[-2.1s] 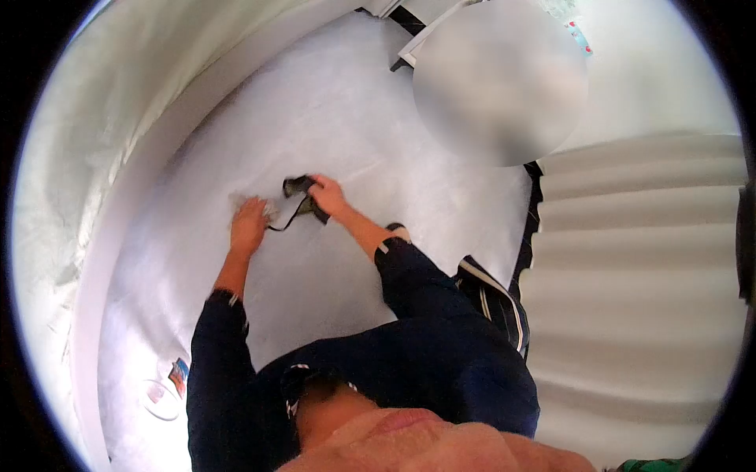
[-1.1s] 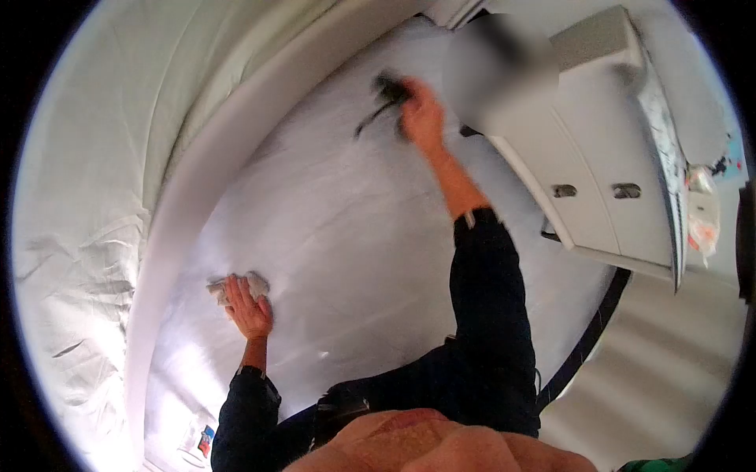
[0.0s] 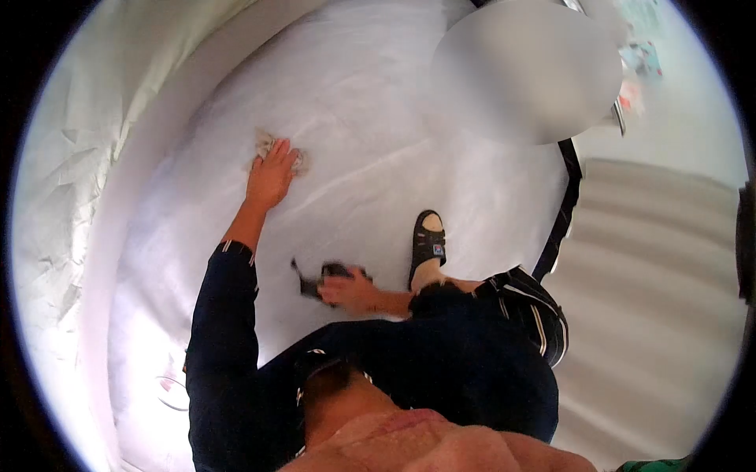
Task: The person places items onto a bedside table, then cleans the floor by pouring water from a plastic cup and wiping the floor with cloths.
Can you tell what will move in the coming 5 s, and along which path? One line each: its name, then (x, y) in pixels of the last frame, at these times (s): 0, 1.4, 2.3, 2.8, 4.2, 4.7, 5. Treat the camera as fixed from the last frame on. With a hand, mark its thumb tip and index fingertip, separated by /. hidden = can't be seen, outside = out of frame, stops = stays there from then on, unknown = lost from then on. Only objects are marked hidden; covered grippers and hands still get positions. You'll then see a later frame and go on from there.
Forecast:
dark cloth with a loose strip: (326, 282) (471, 359) (441, 315) (462, 265) (331, 345) (269, 334) (295, 379)
light beige cloth: (279, 155) (342, 309) (349, 315) (340, 313) (250, 432) (220, 402) (220, 402)
left hand: (288, 170)/(292, 149) (334, 312)/(347, 301) (342, 322)/(355, 307) (335, 324)/(352, 306) (245, 441)/(241, 425) (185, 398)/(168, 383) (170, 405)/(154, 389)
right hand: (340, 304)/(325, 296) (479, 358)/(480, 353) (442, 321)/(446, 309) (456, 278)/(458, 268) (342, 342)/(331, 334) (284, 345)/(273, 338) (306, 375)/(289, 369)

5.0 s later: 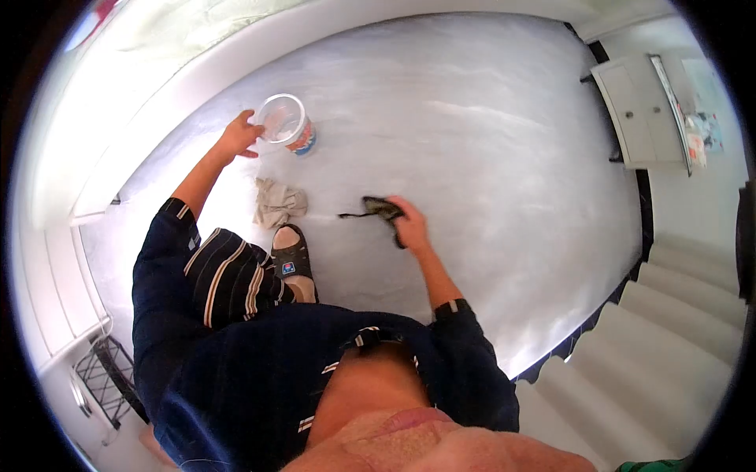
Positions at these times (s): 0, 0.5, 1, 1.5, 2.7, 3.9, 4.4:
dark cloth with a loose strip: (386, 215) (372, 227) (472, 239) (367, 228) (418, 154) stops
light beige cloth: (279, 203) (279, 203) hidden hidden (425, 77) hidden hidden
clear plastic cup with orange and blue label: (287, 125) (399, 113) (492, 163) stops
left hand: (263, 126)/(255, 117) (380, 102)/(381, 103) (492, 158)/(478, 146) (397, 193)/(396, 178) (412, 70)/(424, 63) (411, 27)/(410, 17) (272, 74)/(276, 60)
right hand: (400, 218)/(391, 198) (379, 246)/(370, 233) (477, 251)/(481, 234) (372, 237)/(375, 225) (417, 158)/(426, 144) (417, 158)/(424, 149) (418, 153)/(424, 143)

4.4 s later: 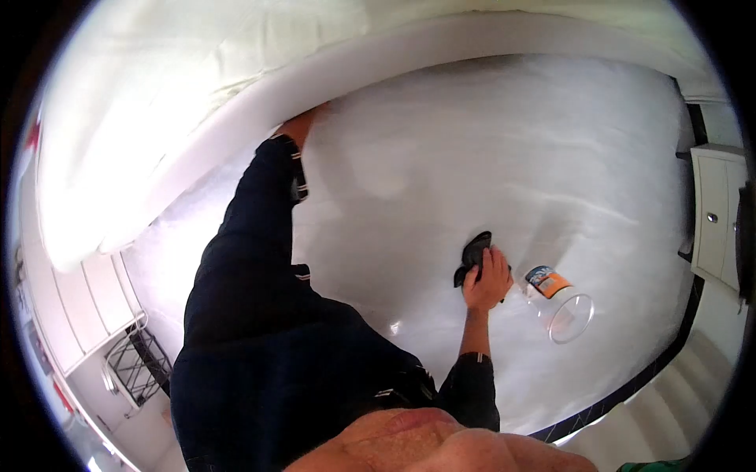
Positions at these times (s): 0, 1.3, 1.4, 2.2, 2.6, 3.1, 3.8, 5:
dark cloth with a loose strip: (475, 258) (413, 338) (416, 341) (467, 327) (465, 326) (460, 327) (458, 332) (453, 430)
light beige cloth: hidden (304, 232) (299, 188) (410, 318) (556, 186) (336, 188) (192, 208) (441, 392)
left hand: (312, 117)/(316, 97) (294, 229)/(301, 211) (292, 187)/(293, 169) (405, 321)/(414, 323) (549, 204)/(553, 195) (408, 69)/(401, 56) (204, 204)/(190, 204) (440, 342)/(450, 348)
right hand: (477, 265)/(488, 250) (414, 341)/(423, 332) (423, 342)/(433, 333) (462, 332)/(483, 326) (461, 331)/(482, 324) (463, 327)/(482, 322) (462, 330)/(481, 324) (457, 436)/(467, 437)

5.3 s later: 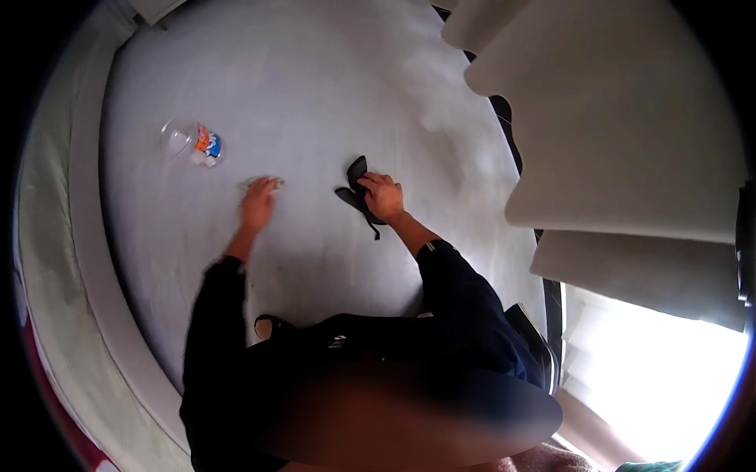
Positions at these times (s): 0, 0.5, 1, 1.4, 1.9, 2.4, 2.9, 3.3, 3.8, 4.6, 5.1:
dark cloth with a loose strip: (359, 189) (282, 126) (461, 145) (303, 144) (428, 52) (500, 226) (409, 155) (379, 193) (302, 141) (337, 170) (353, 217)
light beige cloth: (262, 185) (275, 197) (274, 196) (274, 196) (275, 199) (276, 195) (286, 206) (291, 216) (280, 221) (294, 217) (269, 250)
left hand: (267, 196)/(272, 181) (292, 207)/(285, 187) (292, 206)/(285, 185) (289, 207)/(283, 186) (290, 208)/(284, 187) (290, 205)/(285, 185) (299, 214)/(306, 198) (290, 224)/(293, 210) (279, 235)/(282, 219) (295, 242)/(308, 222) (191, 135)/(176, 116)
right hand: (370, 194)/(362, 181) (287, 139)/(276, 131) (455, 156)/(457, 142) (308, 163)/(297, 153) (422, 59)/(425, 51) (505, 216)/(513, 216) (408, 169)/(404, 162) (389, 187)/(380, 175) (320, 157)/(306, 149) (350, 186)/(339, 174) (363, 214)/(361, 201)

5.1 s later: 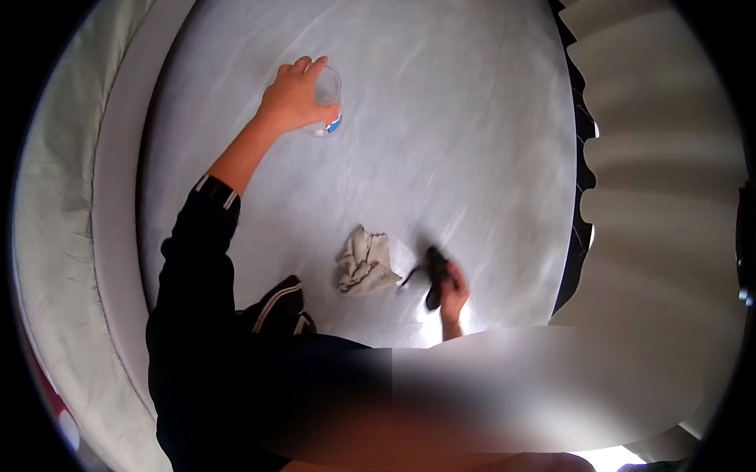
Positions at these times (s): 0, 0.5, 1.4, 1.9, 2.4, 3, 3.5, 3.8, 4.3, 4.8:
dark cloth with a loose strip: (435, 275) (274, 246) (487, 358) (480, 385) (473, 405) (518, 375) (478, 418) (445, 403) (481, 414) (487, 401)
clear plastic cup with orange and blue label: (321, 101) (253, 222) (431, 307) (433, 292) stops
left hand: (333, 103)/(321, 61) (249, 259)/(221, 204) (441, 345)/(484, 324) (419, 371)/(446, 354) (363, 378)/(381, 371) (313, 380)/(323, 374) (319, 374)/(328, 368) (334, 375)/(344, 371) (310, 372)/(318, 366) (328, 378)/(334, 373)
right hand: (446, 279)/(449, 265) (292, 263)/(281, 259) (492, 362)/(498, 352) (529, 316)/(535, 306) (470, 409)/(478, 405) (513, 385)/(519, 378) (480, 422)/(486, 420) (443, 417)/(448, 413) (488, 421)/(491, 422) (488, 409)/(492, 404)

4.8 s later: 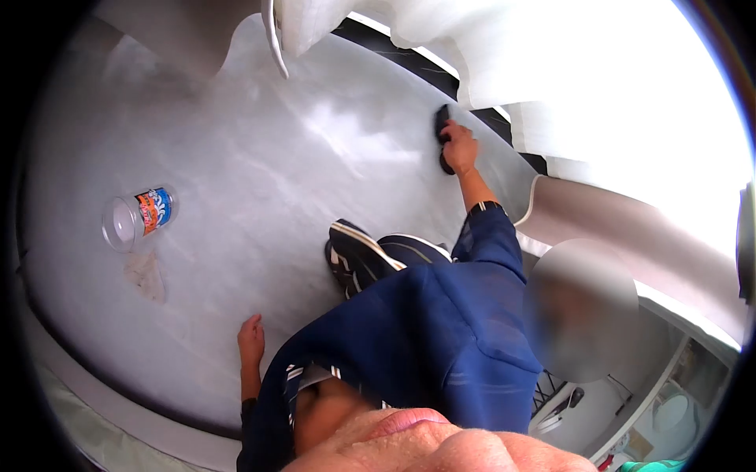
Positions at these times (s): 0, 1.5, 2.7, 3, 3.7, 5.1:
dark cloth with a loose strip: (445, 136) (438, 95) (227, 155) (193, 174) (264, 328) (265, 339)
clear plastic cup with orange and blue label: (139, 216) (139, 216) (139, 216) (139, 216) (134, 218) (373, 431)
left hand: (259, 325)/(257, 316) (256, 325)/(256, 319) (230, 341)/(229, 333) (227, 336)/(225, 330) (243, 321)/(234, 314) (382, 427)/(385, 430)
right hand: (453, 142)/(445, 133) (444, 112)/(441, 96) (226, 150)/(205, 148) (207, 193)/(195, 188) (133, 240)/(125, 237) (264, 355)/(245, 360)

